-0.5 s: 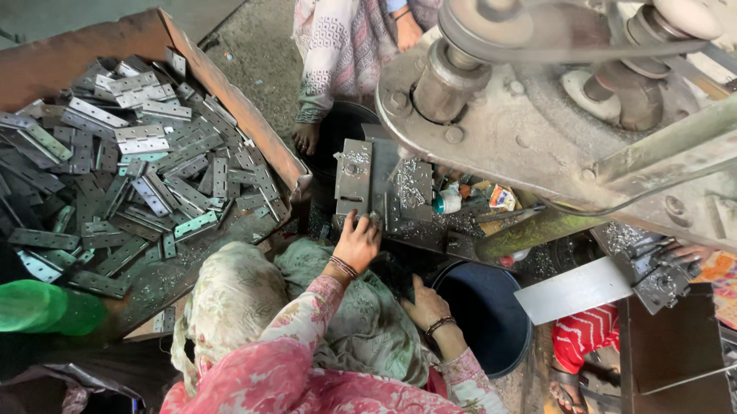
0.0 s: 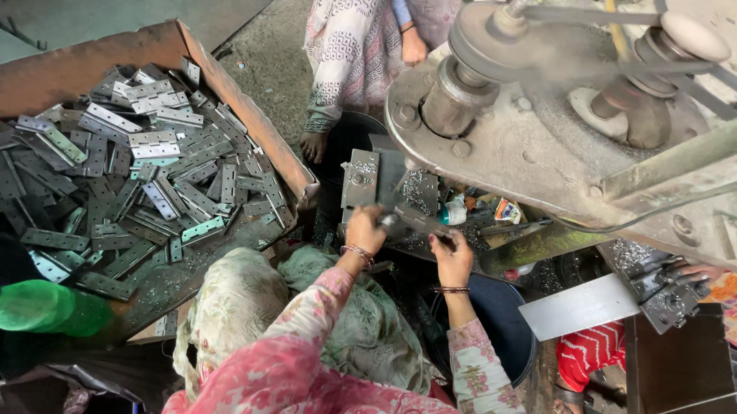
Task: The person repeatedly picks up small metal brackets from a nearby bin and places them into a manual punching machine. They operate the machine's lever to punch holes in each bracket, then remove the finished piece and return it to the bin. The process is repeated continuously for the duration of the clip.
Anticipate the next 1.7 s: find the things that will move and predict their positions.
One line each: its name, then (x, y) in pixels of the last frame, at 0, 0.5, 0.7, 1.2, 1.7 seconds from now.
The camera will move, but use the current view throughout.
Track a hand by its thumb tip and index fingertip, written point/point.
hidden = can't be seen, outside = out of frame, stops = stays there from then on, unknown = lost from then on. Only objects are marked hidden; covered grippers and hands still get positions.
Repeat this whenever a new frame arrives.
dark metal hinge: (423, 223) (391, 208) (391, 198) (388, 188) (386, 177)
left hand: (387, 223)/(388, 206) (391, 234)/(382, 222) (392, 222)/(382, 212) (391, 213)/(385, 206) (389, 199)/(384, 194)
right hand: (427, 230)/(436, 223) (399, 272)/(405, 246) (405, 310)/(413, 279) (404, 313)/(417, 281) (408, 316)/(419, 286)

